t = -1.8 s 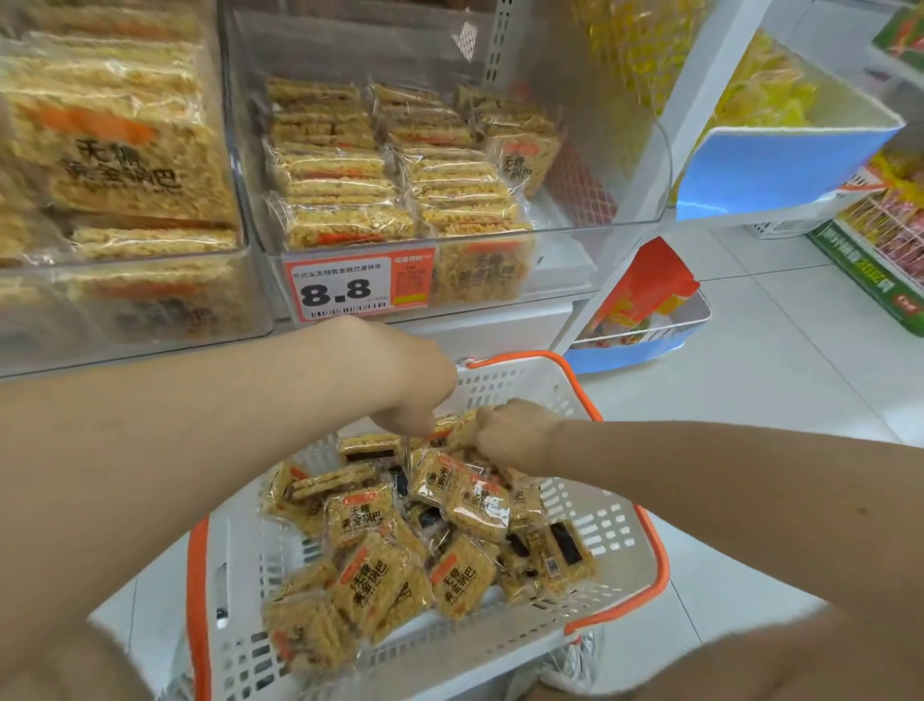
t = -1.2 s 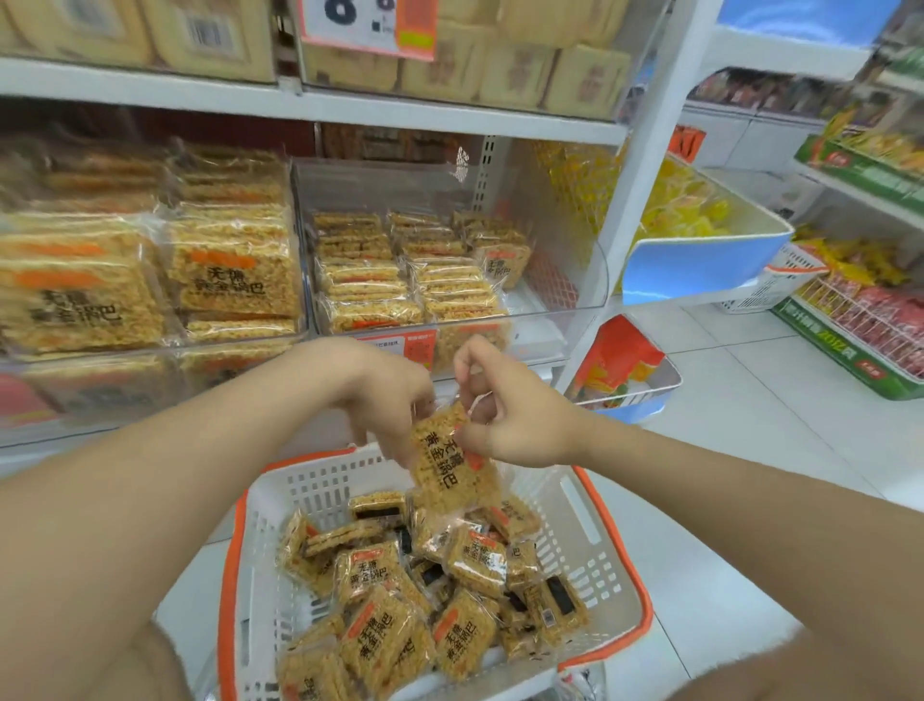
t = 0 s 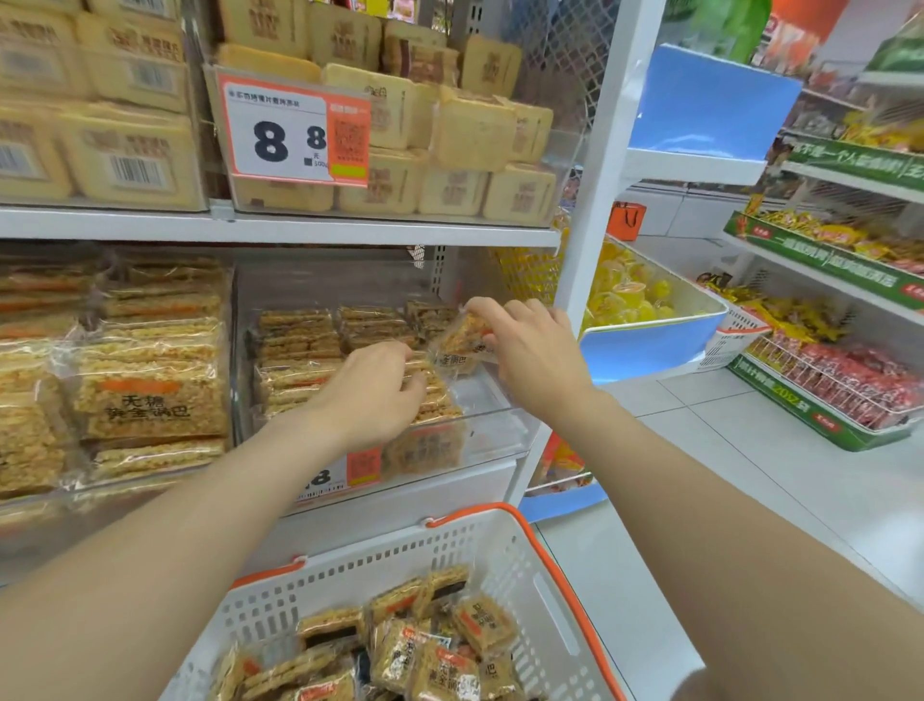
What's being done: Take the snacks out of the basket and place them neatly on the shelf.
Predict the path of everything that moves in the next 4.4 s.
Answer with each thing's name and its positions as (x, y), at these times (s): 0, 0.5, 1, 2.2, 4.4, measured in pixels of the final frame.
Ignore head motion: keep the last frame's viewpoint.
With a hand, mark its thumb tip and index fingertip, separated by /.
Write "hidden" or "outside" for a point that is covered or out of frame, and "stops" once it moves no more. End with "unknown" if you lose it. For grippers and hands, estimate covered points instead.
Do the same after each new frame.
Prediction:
rice cracker packet with orange label: (462, 341) (452, 339) (443, 344) (448, 353) (467, 370)
left hand: (420, 372)/(406, 359) (442, 379)/(390, 358) (437, 386)/(384, 355) (443, 390)/(405, 366) (417, 581)/(411, 601)
right hand: (499, 343)/(476, 305) (493, 320)/(460, 294) (477, 344)/(451, 322) (461, 342)/(462, 348) (503, 664)/(469, 646)

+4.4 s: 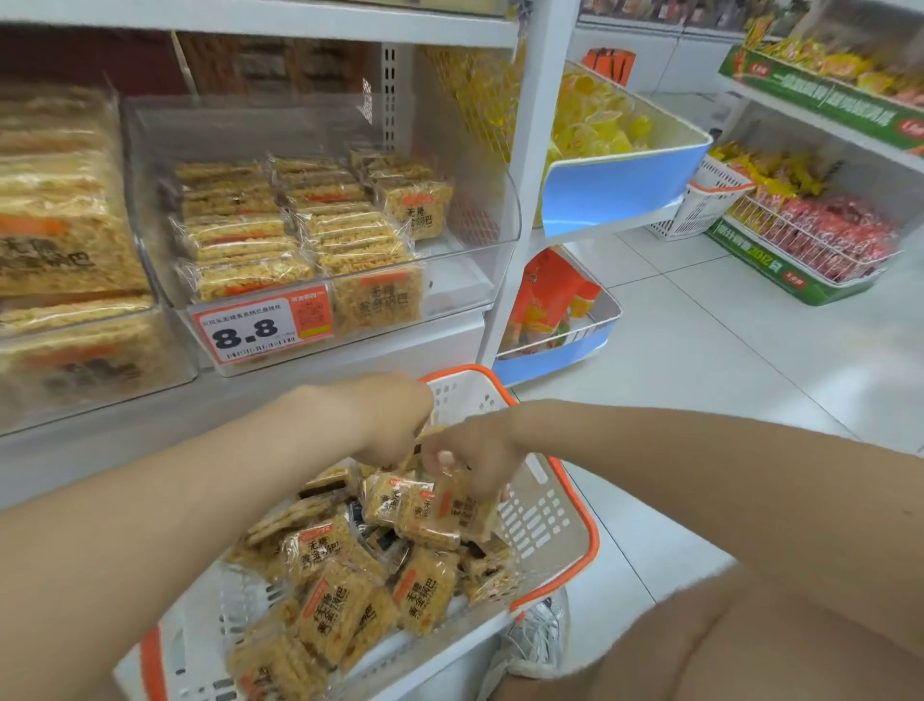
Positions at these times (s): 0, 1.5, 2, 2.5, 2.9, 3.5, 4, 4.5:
rice cracker packet with orange label: (471, 506) (413, 175) (404, 203) (397, 205) (421, 220) stops
left hand: (385, 425)/(380, 441) (387, 224)/(365, 222) (404, 232)/(358, 211) (398, 229)/(365, 212) (358, 201)/(315, 174) (370, 210)/(327, 172) (349, 188)/(345, 182) (408, 410)/(403, 407)
right hand: (474, 487)/(442, 477) (433, 157)/(435, 134) (424, 189)/(402, 170) (428, 201)/(419, 209) (378, 151)/(372, 139) (337, 160)/(343, 150) (412, 151)/(403, 167) (473, 426)/(486, 435)

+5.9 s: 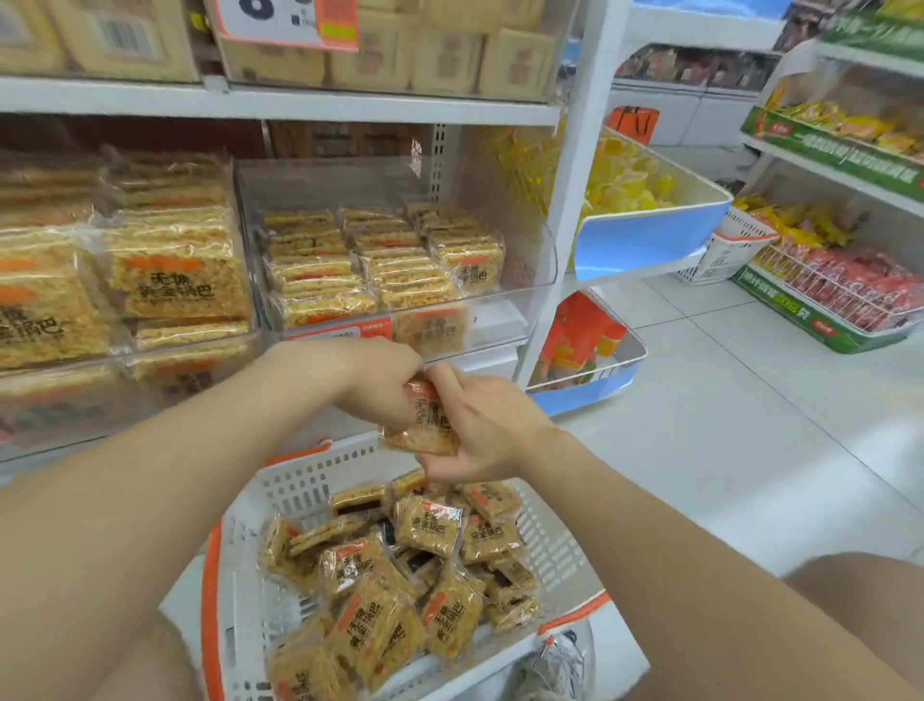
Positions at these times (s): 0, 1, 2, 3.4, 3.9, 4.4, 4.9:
rice cracker packet with orange label: (423, 419) (477, 238) (461, 257) (480, 271) stops
rice cracker packet with orange label: (367, 622) (367, 622) (367, 622) (367, 622) (380, 628) (393, 634) (479, 379)
left hand: (409, 416)/(412, 404) (442, 265)/(425, 269) (455, 290)/(429, 258) (406, 502)/(387, 503) unknown
right hand: (420, 455)/(436, 390) (504, 222)/(487, 196) (477, 266)/(468, 267) (483, 480)/(485, 488) unknown

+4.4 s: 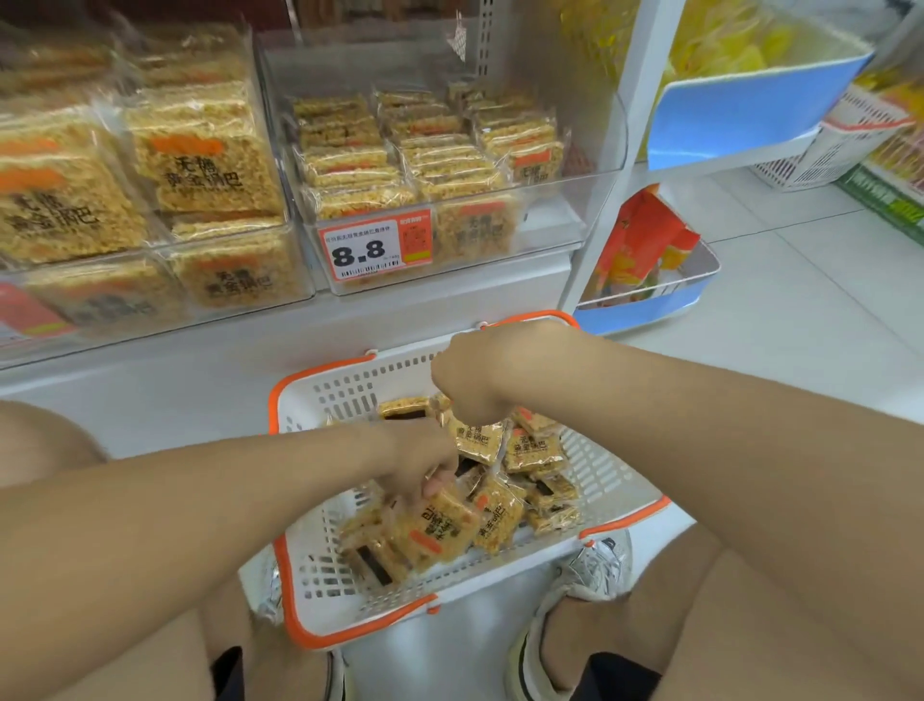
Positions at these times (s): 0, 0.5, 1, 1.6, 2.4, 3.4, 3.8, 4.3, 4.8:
rice cracker packet with orange label: (437, 526) (528, 278) (478, 202) (524, 79) (534, 100) (521, 149) (525, 154) (541, 156) (541, 156)
left hand: (415, 509)/(423, 488) (501, 311)/(487, 294) (492, 202)/(492, 204) (495, 153)/(466, 113) (503, 190)/(476, 158) (502, 183)/(463, 187) (501, 184)/(472, 188) (499, 308)/(472, 311) (367, 441)/(385, 438)
right hand: (472, 389)/(480, 394) (552, 237)/(575, 252) (501, 182)/(508, 83) (559, 60)/(537, 48) (596, 94)/(528, 44) (532, 158)/(517, 137) (581, 159)/(534, 153) (551, 259)/(540, 271) (463, 327)/(468, 338)

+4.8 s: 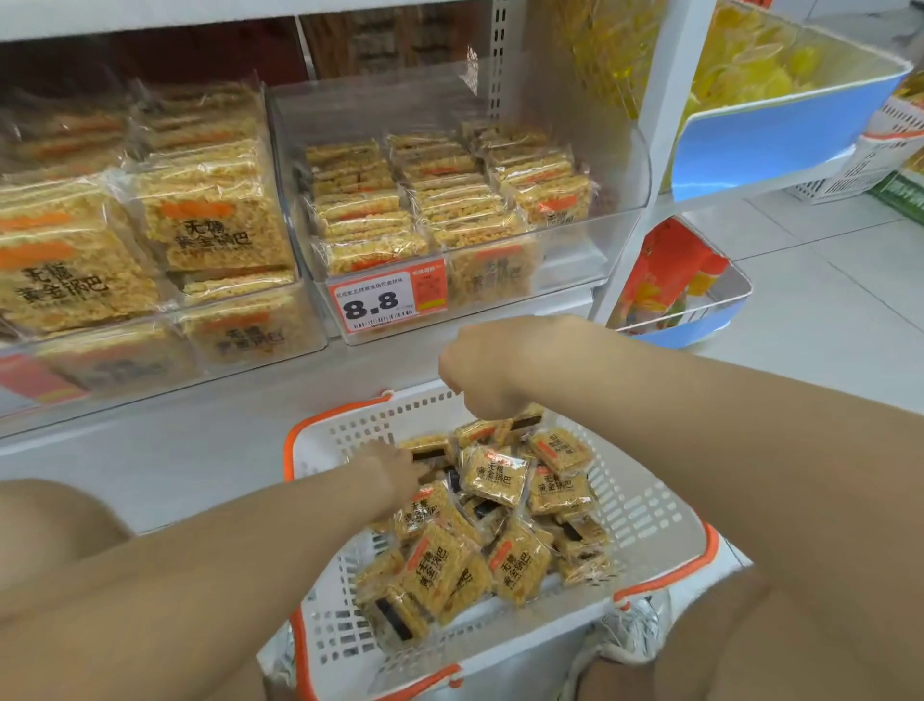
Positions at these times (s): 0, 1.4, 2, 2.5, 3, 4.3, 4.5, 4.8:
rice cracker packet with orange label: hidden (524, 222) (521, 194) (563, 172) (538, 192) (564, 223) stops
rice cracker packet with orange label: (433, 565) (433, 565) (433, 565) (433, 565) (433, 565) (433, 565) (445, 584) (458, 584)
left hand: (384, 490)/(402, 485) (533, 263)/(527, 202) (497, 170)/(499, 176) (509, 232)/(517, 175) (502, 234)/(492, 245) unknown
right hand: (480, 379)/(485, 392) (551, 172)/(542, 191) (556, 155)/(545, 115) (593, 145)/(581, 118) (570, 197)/(538, 182) unknown

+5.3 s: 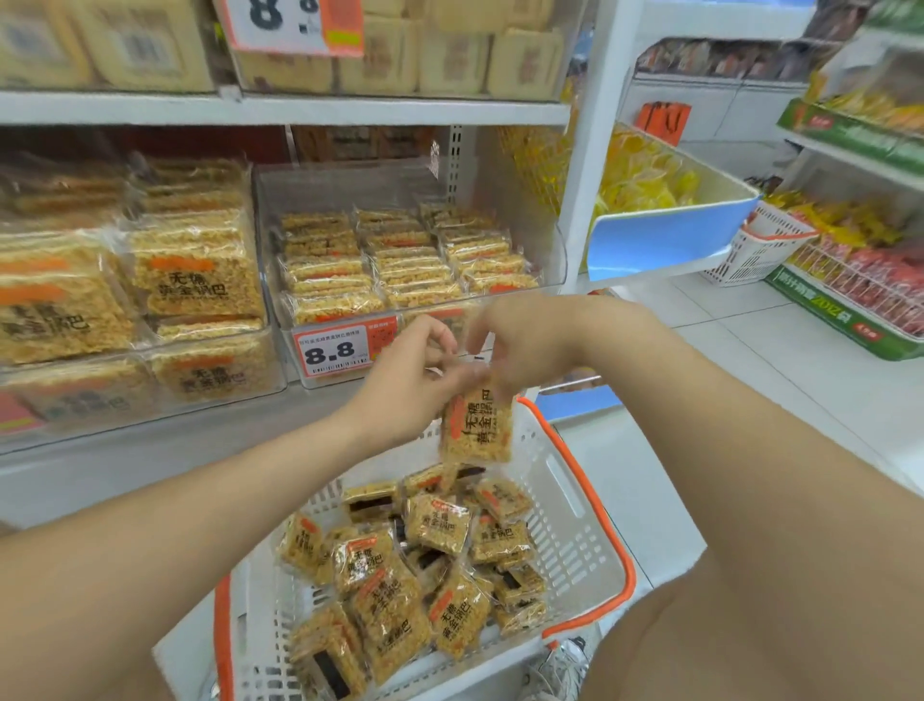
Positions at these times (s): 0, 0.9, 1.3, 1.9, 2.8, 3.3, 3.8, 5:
rice cracker packet with orange label: (478, 422) (480, 233) (500, 209) (512, 241) (511, 284) (497, 298) (500, 307) (500, 307)
left hand: (489, 364)/(456, 353) (466, 242)/(459, 199) (445, 261)/(457, 261) (456, 305)/(474, 295) (459, 299)/(439, 296) (457, 318)/(430, 266) (463, 317)/(402, 249) (338, 478)/(343, 458)
right hand: (489, 398)/(468, 352) (480, 240)/(463, 220) (523, 196)/(505, 182) (536, 231)/(494, 209) (545, 254)/(514, 259) (534, 290)/(541, 296) (448, 261)/(456, 230) (409, 467)/(409, 477)

